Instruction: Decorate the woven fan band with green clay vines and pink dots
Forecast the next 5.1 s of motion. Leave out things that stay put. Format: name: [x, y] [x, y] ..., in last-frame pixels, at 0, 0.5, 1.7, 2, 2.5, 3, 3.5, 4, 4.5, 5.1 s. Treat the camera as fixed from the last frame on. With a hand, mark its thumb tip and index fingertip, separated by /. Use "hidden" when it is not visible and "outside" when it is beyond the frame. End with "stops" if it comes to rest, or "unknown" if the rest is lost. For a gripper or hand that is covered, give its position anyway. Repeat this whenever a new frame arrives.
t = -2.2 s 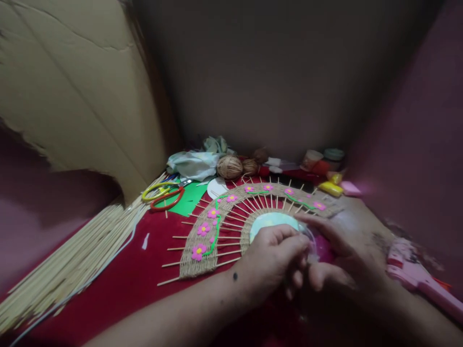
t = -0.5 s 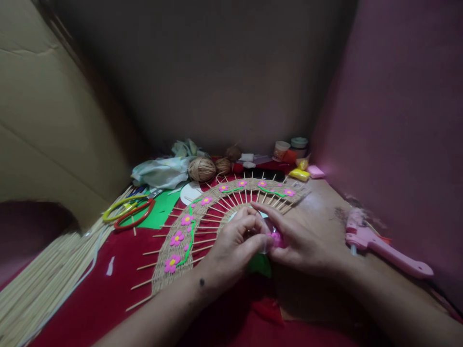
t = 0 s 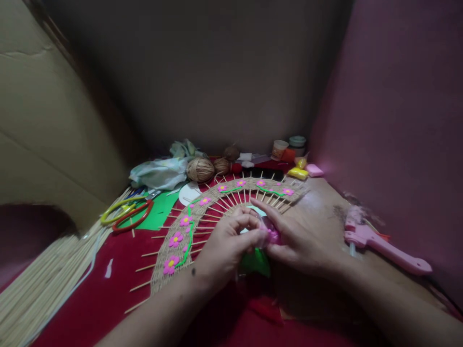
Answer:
clear plastic bag of pink clay: [270, 234] [273, 226] [276, 230] [276, 232] [279, 230] [278, 230] [279, 229] [276, 232] [276, 232] [280, 229]
small pink clay piece: hidden [250, 209] [256, 217] [258, 223] [252, 210] [253, 217] [255, 219] hidden hidden [262, 235]
left hand: [267, 230]/[265, 237] [252, 212]/[254, 211] [257, 220]/[258, 226] [261, 224]/[255, 237] [252, 210]/[253, 220] [253, 214]/[255, 226] [256, 219]/[255, 228] [254, 215]/[248, 225] [260, 224]/[264, 224] [264, 228]/[273, 238]
right hand: [265, 243]/[249, 201] [265, 237]/[252, 202] [265, 225]/[249, 216] [263, 227]/[257, 224] [268, 223]/[262, 226] [264, 222]/[252, 208] [268, 221]/[263, 223] [266, 222]/[260, 223] [266, 224]/[260, 226] [268, 224]/[261, 227]

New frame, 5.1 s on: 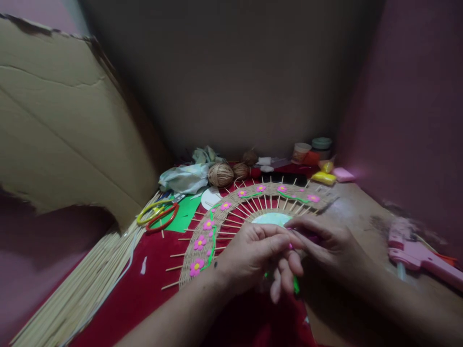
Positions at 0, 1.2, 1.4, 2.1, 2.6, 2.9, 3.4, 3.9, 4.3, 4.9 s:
clear plastic bag of pink clay: [310, 239] [304, 242] stops
small pink clay piece: [291, 246] [269, 220] [261, 192] [255, 181] hidden hidden hidden hidden hidden hidden
left hand: [293, 238]/[303, 250] [272, 217]/[276, 220] [261, 192]/[260, 186] [256, 182]/[257, 181] [251, 185]/[255, 186] [251, 187]/[252, 190] [252, 191]/[251, 194] [247, 193]/[255, 194] [244, 193]/[249, 196] [244, 195]/[251, 192]

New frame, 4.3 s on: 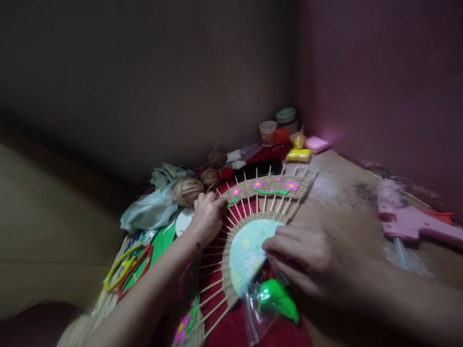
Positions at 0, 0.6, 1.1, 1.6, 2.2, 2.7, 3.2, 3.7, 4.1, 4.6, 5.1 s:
clear plastic bag of pink clay: [284, 267] [285, 266] [297, 272] [307, 283] [306, 277] [302, 275] [301, 267] [291, 281] [291, 287] [289, 282] [288, 281]
small pink clay piece: hidden hidden hidden hidden [230, 233] [239, 244] [225, 231] [186, 220] [186, 214] [188, 202] [203, 207]
left hand: [219, 206]/[228, 205] [219, 209]/[227, 201] [253, 249]/[262, 229] [269, 263]/[278, 256] [234, 235]/[239, 241] [239, 242]/[240, 246] [228, 232]/[233, 238] [187, 218]/[196, 228] [190, 213]/[187, 215] [190, 203]/[192, 199] [205, 209]/[204, 210]
right hand: [272, 255]/[266, 261] [272, 254]/[265, 259] [266, 248]/[262, 260] [283, 269]/[305, 288] [272, 260]/[259, 264] [269, 256]/[257, 252] [272, 254]/[255, 241] [275, 268]/[280, 264] [272, 264]/[282, 265] [273, 259]/[278, 255] [270, 259]/[275, 254]

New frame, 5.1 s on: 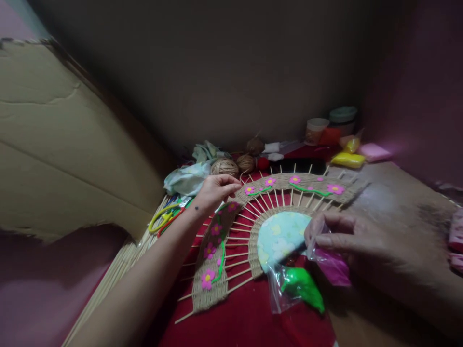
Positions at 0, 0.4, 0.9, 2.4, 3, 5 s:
left hand: [243, 187]/[242, 187] [239, 186]/[239, 185] [237, 189]/[237, 186] [233, 194]/[237, 196] [237, 201]/[236, 206] [222, 196]/[229, 186]

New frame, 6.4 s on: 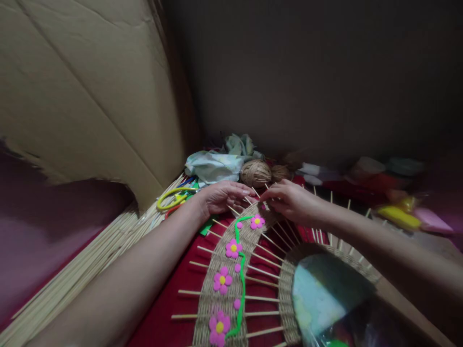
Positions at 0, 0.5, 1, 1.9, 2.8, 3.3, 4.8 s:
left hand: [252, 197]/[255, 195] [255, 199]/[260, 194] [255, 197]/[261, 194] [253, 195]/[262, 193] [252, 194]/[264, 192] [252, 194]/[264, 190] [253, 195]/[255, 189]
right hand: [274, 201]/[258, 204] [264, 207]/[262, 209] [264, 208]/[264, 212] [266, 209]/[262, 214] [276, 213]/[263, 210] [283, 209]/[269, 206] [401, 309]/[369, 280]

